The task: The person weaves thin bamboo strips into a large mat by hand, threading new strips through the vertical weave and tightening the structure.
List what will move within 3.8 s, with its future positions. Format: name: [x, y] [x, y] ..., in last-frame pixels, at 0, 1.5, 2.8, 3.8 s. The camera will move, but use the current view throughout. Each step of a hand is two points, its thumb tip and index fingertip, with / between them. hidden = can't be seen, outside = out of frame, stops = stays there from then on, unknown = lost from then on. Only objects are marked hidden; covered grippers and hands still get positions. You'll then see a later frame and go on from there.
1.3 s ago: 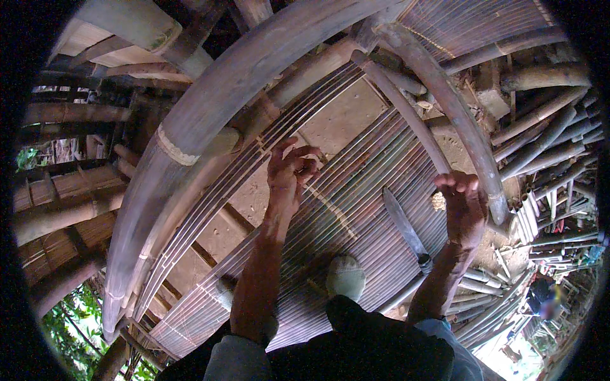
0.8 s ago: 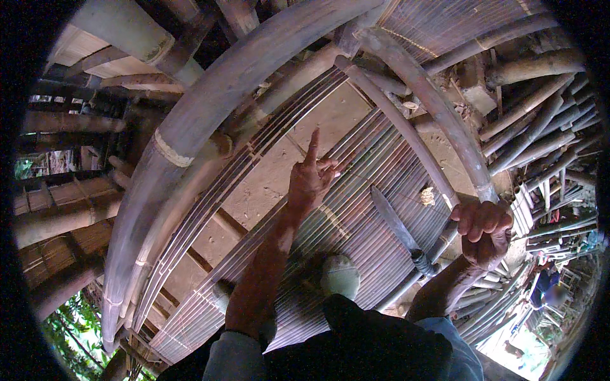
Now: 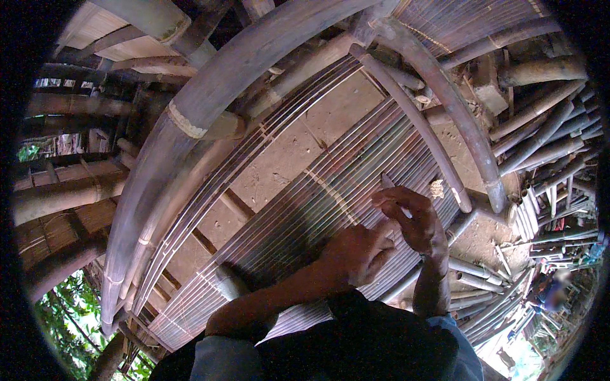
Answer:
thin brown binding strand: [389, 211] [403, 230] [436, 270] [367, 259]
left hand: [389, 255]/[396, 229] [389, 255]/[394, 245] [404, 265]/[407, 255] [353, 306]/[346, 301]
right hand: [385, 210]/[382, 195] [438, 203]/[425, 193] [478, 304]/[490, 305] [341, 259]/[345, 253]

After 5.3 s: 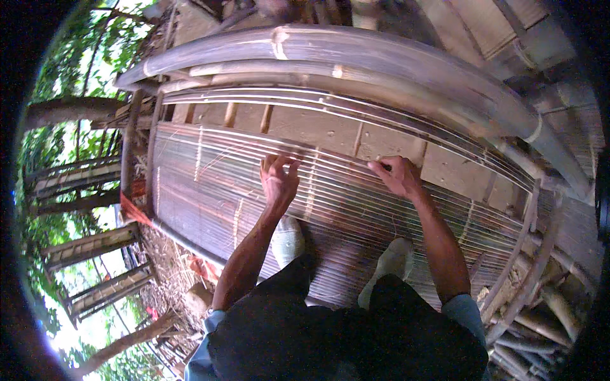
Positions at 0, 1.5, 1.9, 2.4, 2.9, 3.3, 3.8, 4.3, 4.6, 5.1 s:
thin brown binding strand: [334, 164] [281, 221] [355, 190] [355, 176] [351, 175] [388, 171] [333, 189] [259, 227] [257, 236] [260, 247]
left hand: [299, 163]/[285, 158] [216, 227]/[229, 242] [240, 134]/[248, 125] [353, 158]/[351, 147] [337, 147]/[338, 129] [344, 145]/[334, 138] [321, 194]/[322, 194] [230, 252]/[232, 259] [208, 256]/[212, 260] [217, 260]/[224, 264]
right hand: [369, 165]/[378, 168] [317, 207]/[326, 201] [375, 151]/[376, 147] [368, 161]/[363, 157] [383, 152]/[379, 160] [478, 245]/[469, 248] [409, 150]/[403, 141] [362, 158]/[366, 158] [360, 162]/[371, 167] [311, 208]/[332, 207]

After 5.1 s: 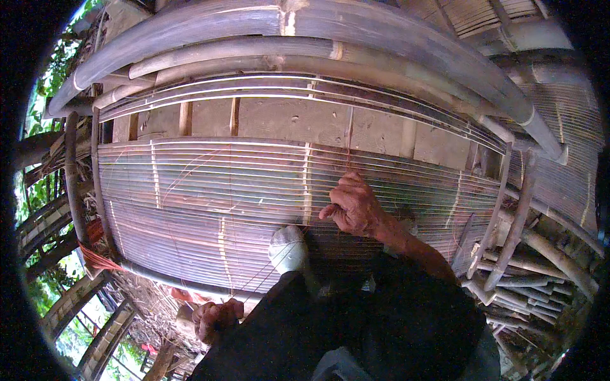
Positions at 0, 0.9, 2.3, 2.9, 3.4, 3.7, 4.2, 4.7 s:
thin brown binding strand: [267, 269] [252, 279] hidden hidden hidden hidden hidden hidden
thin brown binding strand: hidden hidden hidden hidden hidden hidden [243, 136] [220, 202]
left hand: [218, 295]/[226, 295] [281, 234]/[280, 238] [212, 166]/[213, 156] [161, 150]/[168, 152] [187, 127]/[191, 113] [252, 118]/[249, 114] [230, 125]/[227, 116] [219, 158]/[208, 131]
right hand: [318, 213]/[340, 207] [313, 317]/[314, 307] [323, 41]/outside [342, 53]/[365, 1] [258, 119]/[263, 101] [281, 120]/[286, 115] [259, 133]/[256, 134] [254, 133]/[259, 133]

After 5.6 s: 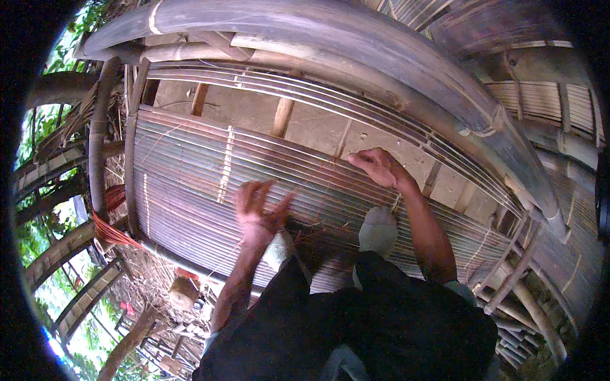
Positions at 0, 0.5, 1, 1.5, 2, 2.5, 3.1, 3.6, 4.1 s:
thin brown binding strand: [303, 229] [310, 225] [289, 238] [297, 234] [255, 240] hidden hidden hidden hidden
thin brown binding strand: hidden [163, 137] [163, 137] [163, 137] hidden hidden hidden hidden [184, 153]
left hand: [287, 196]/[272, 181] [292, 196]/[291, 191] [235, 221]/[256, 244] [261, 235]/[269, 260] [231, 271]/[231, 266] [182, 187]/[167, 179] [183, 102]/[179, 107] [195, 141]/[186, 128] [159, 167]/[166, 167]
right hand: [350, 157]/[351, 161] [351, 168]/[355, 169] [325, 180]/[330, 159] [308, 206]/[325, 202] [286, 209]/[285, 205] [301, 164]/[311, 161] [316, 145]/[324, 142] [233, 124]/[245, 119] [239, 121]/[251, 119]

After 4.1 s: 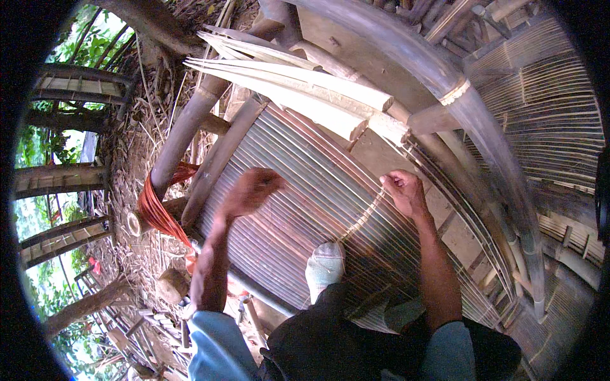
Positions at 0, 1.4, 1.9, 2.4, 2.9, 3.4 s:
thin brown binding strand: [329, 186] [348, 162] [233, 207] [258, 197] [291, 186] [302, 183]
left hand: [279, 181]/[282, 183] [322, 155]/[330, 121] [173, 247]/[169, 250] [306, 180]/[297, 169] [287, 180]/[283, 181] [289, 196]/[296, 224]
right hand: [382, 179]/[386, 180] [362, 159]/[359, 160] [352, 154]/[344, 156] [351, 155]/[343, 156] [358, 153]/[356, 151] [328, 183]/[336, 183]

